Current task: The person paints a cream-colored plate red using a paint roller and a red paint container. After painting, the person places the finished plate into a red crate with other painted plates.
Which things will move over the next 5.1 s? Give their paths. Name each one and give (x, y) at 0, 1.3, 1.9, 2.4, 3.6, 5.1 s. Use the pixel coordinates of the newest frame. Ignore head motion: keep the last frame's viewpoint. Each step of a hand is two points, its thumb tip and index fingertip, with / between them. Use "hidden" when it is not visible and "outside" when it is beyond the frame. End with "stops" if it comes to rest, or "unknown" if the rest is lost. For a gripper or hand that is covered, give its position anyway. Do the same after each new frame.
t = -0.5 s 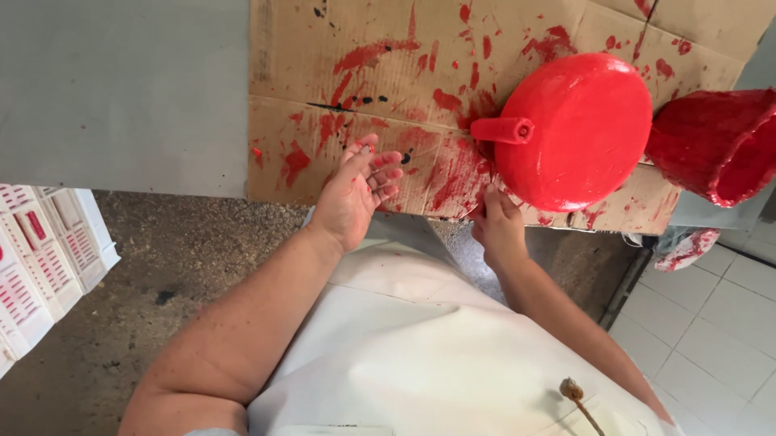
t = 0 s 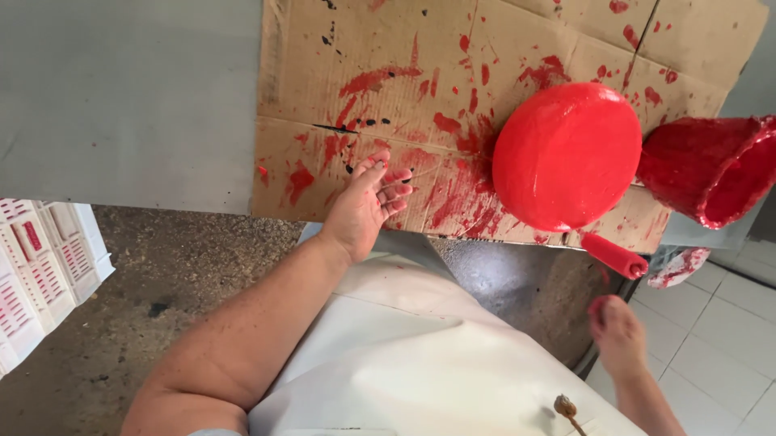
small red paint roller: (612, 258) (622, 209) (511, 159) (587, 200) (689, 226) (712, 205)
left hand: (379, 165)/(386, 157) (430, 148)/(432, 139) (399, 148)/(405, 141) (383, 151)/(394, 145) (467, 167)/(468, 158) (491, 151)/(492, 160)
right hand: (608, 296)/(595, 311) (628, 239)/(617, 276) (515, 216)/(499, 235) (577, 245)/(565, 272) (682, 275)/(668, 277) (639, 212)/(638, 199)

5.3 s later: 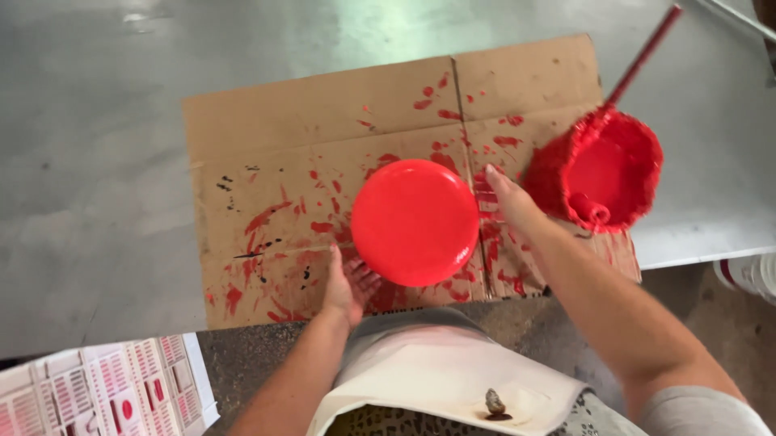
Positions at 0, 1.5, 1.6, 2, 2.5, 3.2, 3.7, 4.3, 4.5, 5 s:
round red painted plate: (415, 223) (202, 361) (183, 369) outside outside outside outside outside outside outside
left hand: (332, 246)/(365, 257) (130, 405)/(170, 392) outside outside outside outside outside outside outside outside

